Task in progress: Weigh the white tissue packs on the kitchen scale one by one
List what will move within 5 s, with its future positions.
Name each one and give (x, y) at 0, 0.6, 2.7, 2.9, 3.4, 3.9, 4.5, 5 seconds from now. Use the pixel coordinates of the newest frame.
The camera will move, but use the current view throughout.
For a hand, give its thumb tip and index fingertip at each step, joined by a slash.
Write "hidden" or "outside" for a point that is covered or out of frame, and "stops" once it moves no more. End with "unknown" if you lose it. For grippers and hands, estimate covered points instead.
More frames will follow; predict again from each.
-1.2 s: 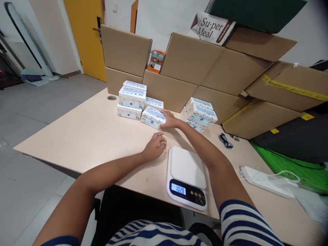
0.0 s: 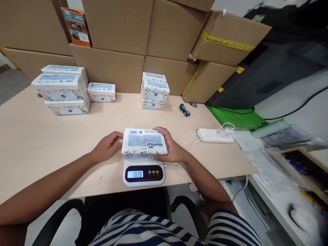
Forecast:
white tissue pack: (145, 143) (149, 142) (151, 142) (149, 142) (149, 123) (151, 112) stops
right hand: (154, 161)/(153, 128) (166, 139)/(167, 113) (176, 142)/(168, 114) (166, 159)/(171, 117) (151, 137)/(150, 119) (156, 118)/(156, 109) (158, 115)/(157, 107) (144, 119)/(139, 105)

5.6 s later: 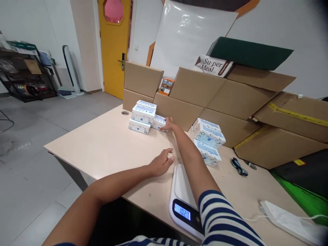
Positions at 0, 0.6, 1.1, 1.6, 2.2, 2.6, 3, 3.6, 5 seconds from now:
white tissue pack: (159, 123) (170, 137) (208, 176) (207, 179) (209, 181) (208, 181) (211, 181) (211, 181) (202, 177)
left hand: (176, 158)/(175, 151) (168, 145)/(164, 134) (182, 191)/(185, 152) (184, 197)/(195, 157) (180, 190)/(187, 153) (182, 189)/(187, 158) (185, 186)/(188, 162) (181, 169)/(186, 156) (177, 161)/(177, 151)
right hand: (161, 130)/(166, 121) (175, 143)/(179, 134) (219, 190)/(222, 171) (243, 182)/(230, 171) (267, 182)/(264, 175) (264, 183)/(260, 173) (259, 184)/(250, 173) (252, 183)/(241, 174) (209, 197)/(207, 169)

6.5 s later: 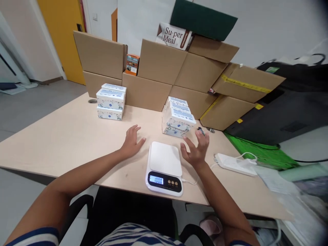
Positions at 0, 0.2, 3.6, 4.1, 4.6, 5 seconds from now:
white tissue pack: (111, 98) (111, 98) (226, 111) (174, 153) (170, 149) (170, 151)
left hand: (144, 138)/(140, 128) (141, 136)/(133, 124) unknown
right hand: (181, 143)/(182, 138) (186, 150)/(189, 146) (215, 158)/(284, 120) (183, 166)/(190, 145) (178, 164)/(186, 140) (175, 163)/(179, 145)

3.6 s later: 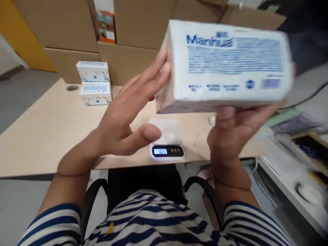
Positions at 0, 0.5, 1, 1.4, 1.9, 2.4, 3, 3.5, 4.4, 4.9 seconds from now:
white tissue pack: (224, 67) (173, 128) (167, 126) (167, 127) (169, 126) (170, 126) (171, 127) (172, 127) (169, 123) (213, 78)
right hand: (216, 119)/(283, 64) (182, 137)/(185, 117) (177, 137)/(180, 114) (174, 137)/(175, 120) (188, 134)/(181, 117) (181, 139)/(178, 111) (209, 129)/(192, 105) (190, 132)/(191, 108) (176, 139)/(192, 107) (207, 83)/(227, 71)

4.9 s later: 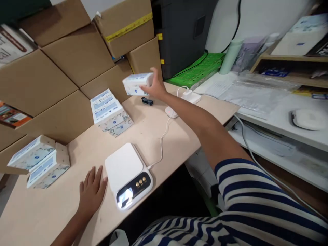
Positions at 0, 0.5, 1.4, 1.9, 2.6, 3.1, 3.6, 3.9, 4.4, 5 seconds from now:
white tissue pack: (138, 84) (130, 98) (130, 103) stops
white tissue pack: (49, 169) (49, 169) (49, 169) (49, 169) (41, 190) (115, 170) (121, 164) stops
left hand: (103, 175)/(101, 166) (100, 184)/(100, 172) (113, 180)/(109, 168) (117, 174)/(108, 165) (19, 213)/(37, 192) (102, 212)/(98, 176) (84, 172)/(83, 154) (90, 175)/(90, 154) (86, 170)/(92, 154) (88, 169)/(90, 154)
right hand: (140, 88)/(148, 66) (134, 100)/(130, 94) (131, 95)/(133, 83) (93, 157)/(82, 143) (48, 197)/(49, 172) (138, 177)/(125, 147) unknown

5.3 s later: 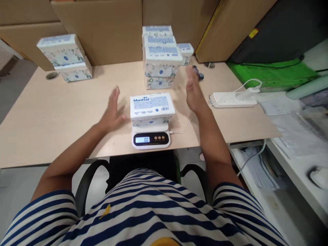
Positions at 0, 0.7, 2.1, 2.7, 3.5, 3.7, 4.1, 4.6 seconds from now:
white tissue pack: (152, 109) (178, 113) (180, 42) (173, 47) stops
white tissue pack: (61, 50) (61, 50) (61, 50) (61, 50) (61, 50) (65, 64) (41, 51) (84, 40)
left hand: (128, 120)/(122, 90) (160, 133)/(150, 77) (131, 94)/(126, 90) (134, 99)/(129, 93) (21, 59)/(14, 58) (55, 70)/(48, 70) (41, 51)/(25, 57) (12, 66)/outside
right hand: (179, 87)/(174, 70) (178, 136)/(206, 87) (178, 52)/(172, 33) (173, 46)/(172, 43) (84, 58)/(88, 56) (63, 60)/(69, 61) (36, 22)/(38, 34) (129, 66)/(131, 30)

